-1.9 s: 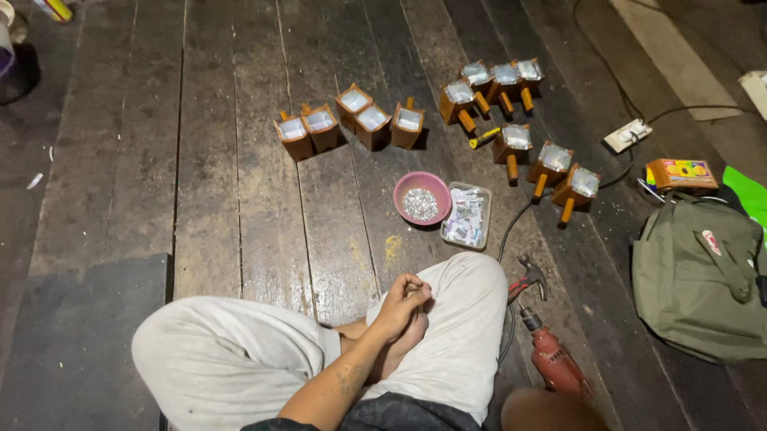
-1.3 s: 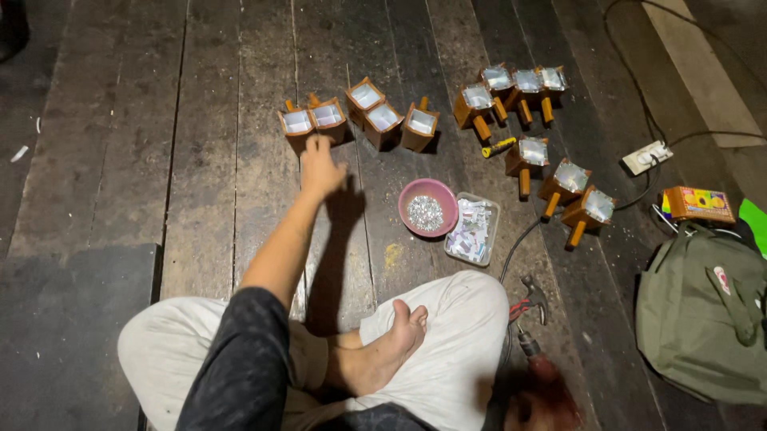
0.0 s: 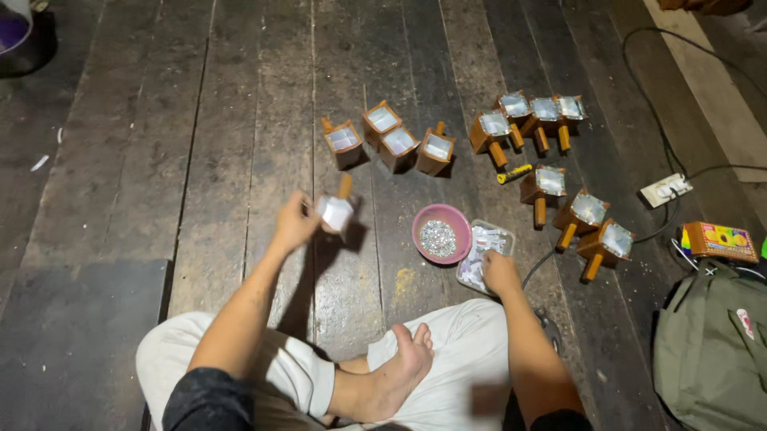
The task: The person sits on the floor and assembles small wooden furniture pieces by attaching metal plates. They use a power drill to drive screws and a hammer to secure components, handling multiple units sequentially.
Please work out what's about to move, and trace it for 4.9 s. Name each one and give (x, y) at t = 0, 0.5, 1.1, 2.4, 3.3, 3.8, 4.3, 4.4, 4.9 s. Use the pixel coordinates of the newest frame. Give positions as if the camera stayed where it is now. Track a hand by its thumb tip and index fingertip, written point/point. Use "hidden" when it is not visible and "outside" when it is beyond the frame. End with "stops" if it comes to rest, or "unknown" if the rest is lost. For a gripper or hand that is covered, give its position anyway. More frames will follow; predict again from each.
wooden box piece with handle and metal lining: (336, 214) (370, 312) (368, 315) (373, 319) (374, 323) (373, 319) (384, 294) (373, 305) (375, 318)
red power drill: (563, 430) (563, 430) (563, 430) (563, 430) (563, 430) (563, 430) (563, 430) (567, 404) outside
small metal plate strip: hidden (403, 282) (366, 296) (374, 298) (374, 301) hidden hidden hidden hidden
left hand: (318, 211)/(312, 204) (363, 296)/(365, 291) (358, 304)/(361, 291) (366, 303)/(371, 292) (370, 304)/(375, 295) (367, 301)/(369, 286) (373, 289)/(374, 274) (368, 289)/(369, 274) (376, 300)/(377, 284)
right hand: (488, 265)/(484, 260) (410, 285)/(407, 278) (375, 296)/(374, 296) (379, 299)/(374, 296) (378, 302)/(379, 300) (551, 361)/(559, 357) (531, 406)/(532, 413) (586, 423)/(574, 419) outside

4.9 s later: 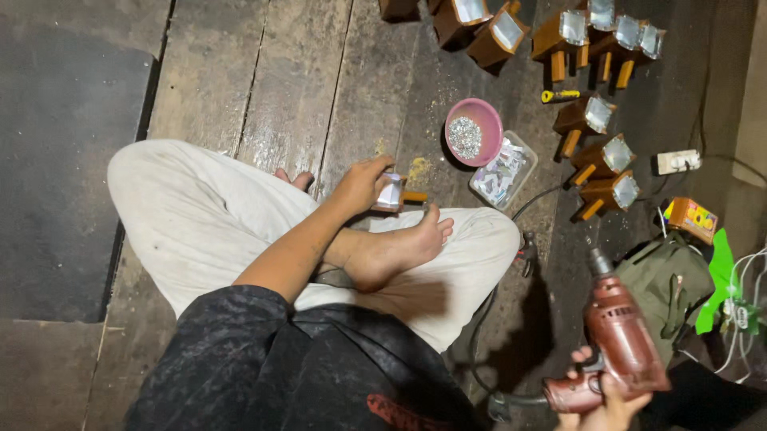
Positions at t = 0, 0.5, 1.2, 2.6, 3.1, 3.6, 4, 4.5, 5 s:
red power drill: (621, 335) (481, 189) (400, 130) (371, 127) (374, 131) (402, 137) (560, 284) (507, 347) hidden
right hand: (603, 373)/(637, 359) (535, 264)/(574, 213) (483, 218)/(505, 165) (467, 212)/(480, 153) (468, 212)/(482, 155) (486, 220)/(506, 162) (570, 337)/(566, 314) (494, 375)/(477, 364) (504, 175)/(511, 162)

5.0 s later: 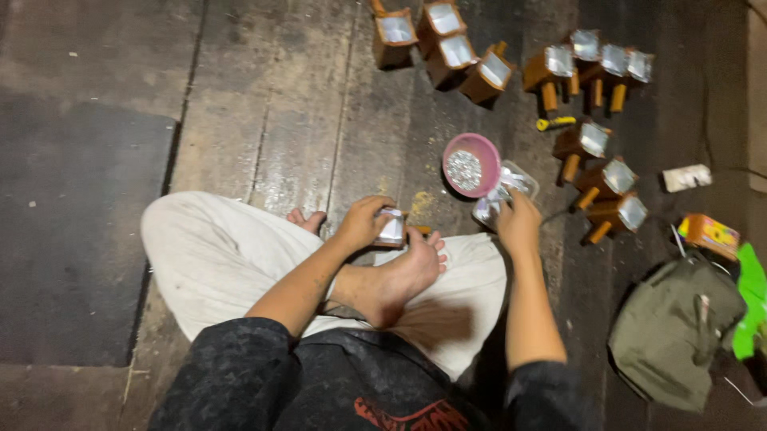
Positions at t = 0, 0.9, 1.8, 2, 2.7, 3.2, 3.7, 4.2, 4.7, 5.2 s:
claw hammer with red and black handle: (529, 272) (529, 272) (529, 272) (529, 272) (529, 272) (529, 272) (529, 272) (529, 272) (534, 277) (557, 280)
small metal rivet: hidden (444, 172) (401, 211) (399, 209) (397, 211) (397, 211) (397, 213) hidden hidden hidden
right hand: (502, 205)/(508, 192) (441, 178)/(445, 169) (401, 211)/(400, 205) (399, 211)/(398, 206) (397, 211)/(396, 208) (397, 212)/(396, 210) (396, 214)/(395, 209) (439, 201)/(442, 194) (517, 281)/(521, 289) (559, 266)/(561, 268)

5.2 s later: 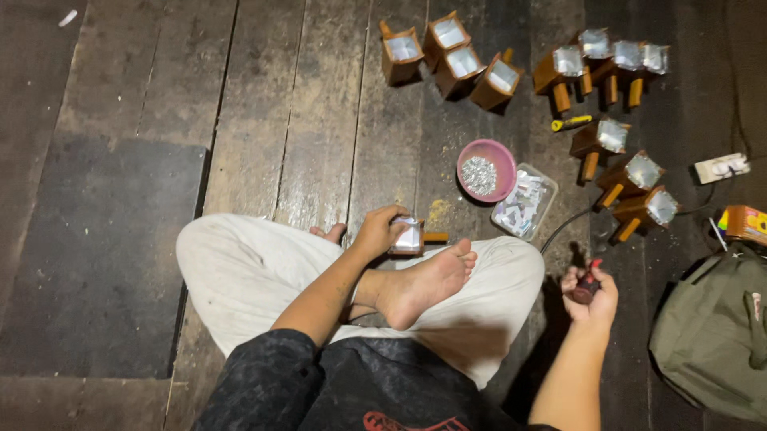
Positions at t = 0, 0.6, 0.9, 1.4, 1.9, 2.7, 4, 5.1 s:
red power drill: hidden (538, 364) (538, 364) (538, 364) (538, 364) (538, 364) hidden (580, 383)
claw hammer with red and black handle: (586, 281) (483, 243) (449, 241) (432, 230) (421, 232) (417, 238) (557, 264) (551, 262)
right hand: (588, 267)/(591, 269) (470, 266)/(498, 234) (445, 268)/(458, 253) (434, 254)/(441, 237) (433, 255)/(439, 234) (434, 251)/(431, 238) (559, 286)/(574, 285) (576, 411)/(581, 395)

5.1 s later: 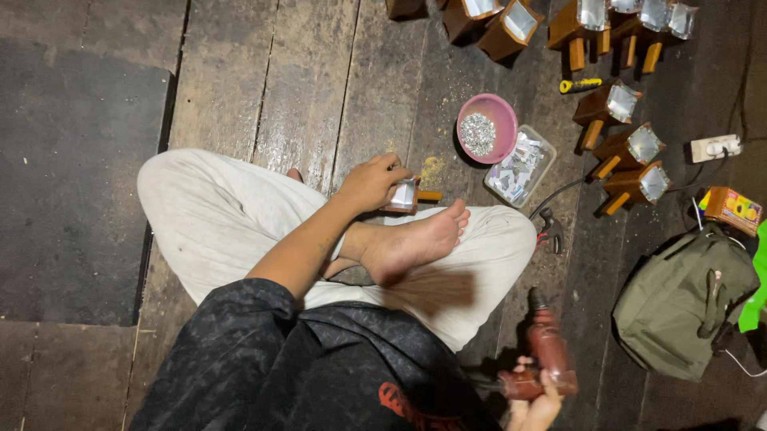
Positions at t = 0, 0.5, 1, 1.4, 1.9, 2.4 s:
red power drill: (548, 347) (623, 305) (511, 210) (463, 188) (459, 184) (444, 174)
left hand: (396, 188)/(410, 177) (392, 181)/(398, 166) (389, 181)/(393, 162) (392, 186)/(390, 165) stops
right hand: (542, 374)/(548, 359) (601, 341)/(656, 317) (522, 259)/(560, 213) (475, 232)/(498, 175) (475, 223)/(495, 167) (466, 209)/(474, 150)

